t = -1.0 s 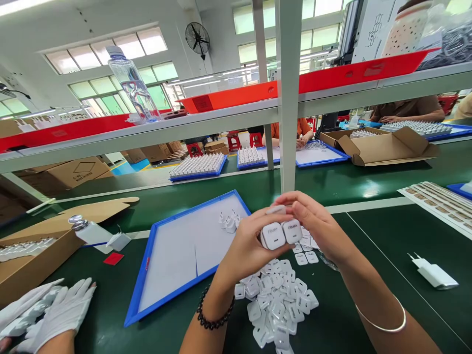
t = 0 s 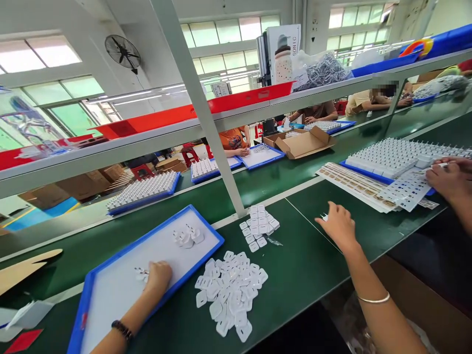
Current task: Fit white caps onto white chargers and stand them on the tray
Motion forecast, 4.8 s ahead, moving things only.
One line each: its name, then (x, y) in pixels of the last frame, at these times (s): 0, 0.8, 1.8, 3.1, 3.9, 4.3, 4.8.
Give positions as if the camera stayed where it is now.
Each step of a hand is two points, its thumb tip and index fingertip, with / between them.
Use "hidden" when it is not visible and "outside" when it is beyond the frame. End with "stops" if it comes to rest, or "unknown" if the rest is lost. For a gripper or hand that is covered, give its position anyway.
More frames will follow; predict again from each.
white charger: (326, 217) (206, 232) (198, 229) stops
white cap: hidden hidden (233, 189) (207, 227) (206, 228) stops
left hand: (176, 269)/(174, 266) (228, 234)/(227, 216) (224, 232)/(220, 219) (207, 237)/(205, 214) (202, 239)/(205, 217) (201, 238)/(208, 221) (200, 238)/(209, 222)
right hand: (315, 214)/(321, 206) (219, 211)/(226, 214) (235, 192)/(238, 197) (205, 219)/(218, 231) (203, 221)/(217, 233) (202, 224)/(218, 235) (202, 225)/(220, 235)

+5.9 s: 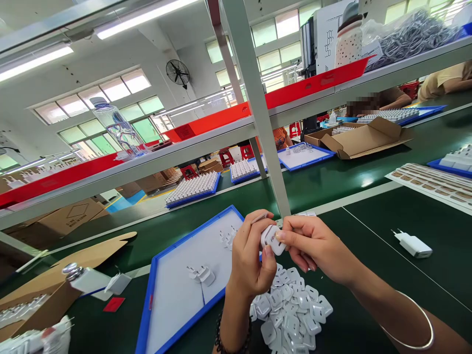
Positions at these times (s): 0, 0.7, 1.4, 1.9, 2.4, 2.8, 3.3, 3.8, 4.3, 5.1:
white charger: (270, 238) (272, 241) (270, 241) (270, 243) (264, 247) (237, 231) (174, 231) (210, 250) (221, 267) (221, 264)
white cap: (276, 241) (275, 241) (271, 241) (272, 243) (266, 247) (239, 229) (176, 229) hidden hidden hidden
left hand: (270, 245)/(278, 229) (264, 235)/(285, 232) (282, 256)/(281, 234) (280, 252)/(285, 235) (263, 239)/(280, 241) (247, 221)/(246, 226) (188, 227)/(181, 222) (216, 248)/(210, 245) (226, 238)/(221, 233) (269, 229)/(278, 216)
right hand: (273, 231)/(293, 249) (276, 235)/(300, 258) (293, 206)/(289, 253) (289, 211)/(289, 254) (278, 220)/(283, 261) (278, 217)/(275, 257) (281, 206)/(278, 242) (290, 226)/(296, 241) (283, 236)/(291, 249) (280, 224)/(288, 235)

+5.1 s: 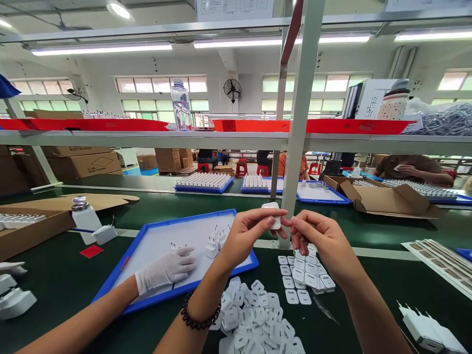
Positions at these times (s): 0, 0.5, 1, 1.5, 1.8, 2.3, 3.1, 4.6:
pair of white chargers: (429, 332) (429, 332) (429, 332) (415, 314) (357, 259) (301, 265) (282, 239) (290, 258)
white cap: hidden hidden hidden hidden hidden hidden (322, 221) (312, 254)
left hand: (278, 220)/(289, 213) (291, 233)/(294, 210) (274, 218)/(286, 212) (267, 212)/(268, 203) (293, 253)/(302, 216) (300, 268)/(320, 258) (293, 242)/(300, 223) (306, 258)/(313, 237)
right hand: (290, 218)/(293, 235) (281, 221)/(292, 228) (286, 219)/(288, 220) (404, 305)/(444, 310) (347, 264)/(367, 247) (305, 228)/(300, 222) (321, 218)/(321, 223) (308, 245)/(328, 274)

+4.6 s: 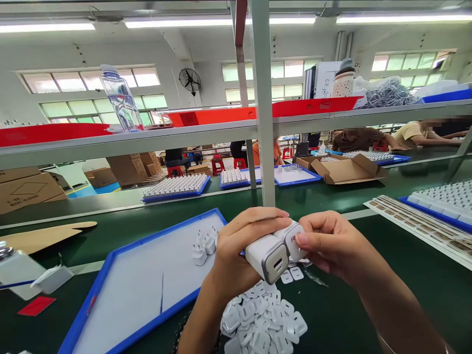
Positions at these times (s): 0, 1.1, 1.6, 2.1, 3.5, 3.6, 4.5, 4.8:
pair of white chargers: (276, 252) (272, 242) (274, 234) (283, 245) (266, 230) (266, 230) (265, 227) (267, 226)
white cap: (296, 242) (290, 234) (288, 231) (300, 242) (278, 215) (278, 216) (278, 215) (279, 220)
white cap: hidden hidden hidden (293, 202) (277, 242) (277, 242) (266, 234) (259, 230)
left hand: (291, 247)/(294, 225) (298, 254)/(292, 222) (303, 258)/(292, 225) (291, 248)/(301, 233) (272, 228)/(277, 210) (272, 228)/(278, 210) (274, 225)/(276, 208) (286, 230)/(279, 210)
right hand: (291, 234)/(314, 256) (282, 231)/(317, 244) (292, 234)/(305, 247) (295, 197)/(295, 205) (275, 232)/(288, 256) (276, 233)/(289, 258) (262, 231)/(295, 258) (272, 220)/(286, 208)

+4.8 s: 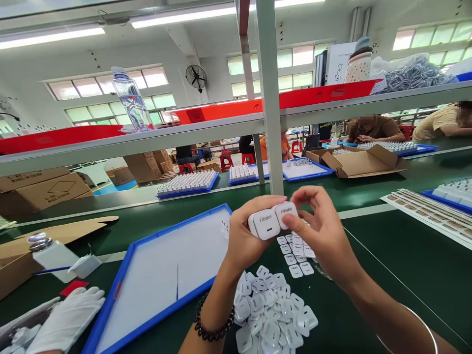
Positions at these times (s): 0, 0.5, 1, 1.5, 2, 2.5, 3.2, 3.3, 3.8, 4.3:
pair of white chargers: (274, 220) (276, 217) (245, 233) (332, 329) (212, 256) (219, 248) (228, 253) stops
left hand: (294, 225)/(287, 204) (280, 220)/(284, 202) (248, 236)/(242, 230) (310, 336)/(303, 324) (235, 252)/(228, 248) (243, 248)/(237, 242) (292, 260)/(293, 267) (276, 292)/(277, 285) (260, 312)/(266, 286) (270, 300)/(272, 291)
right hand: (279, 214)/(294, 203) (261, 239)/(273, 195) (281, 214)/(274, 200) (293, 207)/(285, 204) (288, 214)/(280, 213) (280, 217)/(276, 215) (275, 266)/(278, 272) (276, 269)/(279, 274) (286, 324)/(272, 296) (287, 310)/(274, 294)

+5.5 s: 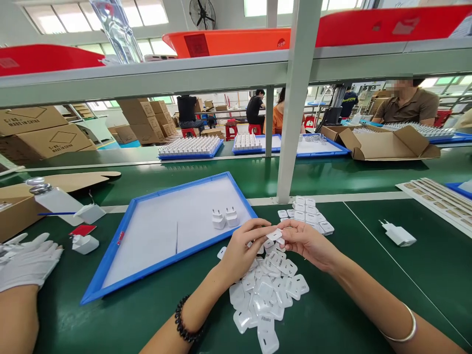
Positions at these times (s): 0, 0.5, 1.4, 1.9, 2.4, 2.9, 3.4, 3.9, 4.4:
small stack of white caps: (274, 235) (271, 244) (266, 236) (257, 238) hidden hidden hidden hidden hidden
white cap: hidden hidden hidden hidden (274, 258) (269, 239) (270, 241) (262, 236) (264, 237)
white cap: hidden hidden hidden hidden hidden hidden hidden (287, 262) (281, 244)
left hand: (265, 234)/(279, 231) (278, 249)/(285, 238) (272, 228)/(280, 232) (261, 221)/(266, 231) (264, 225)/(268, 228) (270, 229)/(277, 232) (270, 227)/(284, 235) (262, 226)/(268, 222) (264, 228)/(274, 228)
right hand: (278, 233)/(277, 230) (278, 240)/(280, 237) (275, 238)/(281, 229) (277, 268)/(279, 260) (275, 264)/(278, 257) (272, 238)/(275, 244) (271, 241)/(278, 246) (289, 276)/(296, 259) (281, 243)/(285, 246)

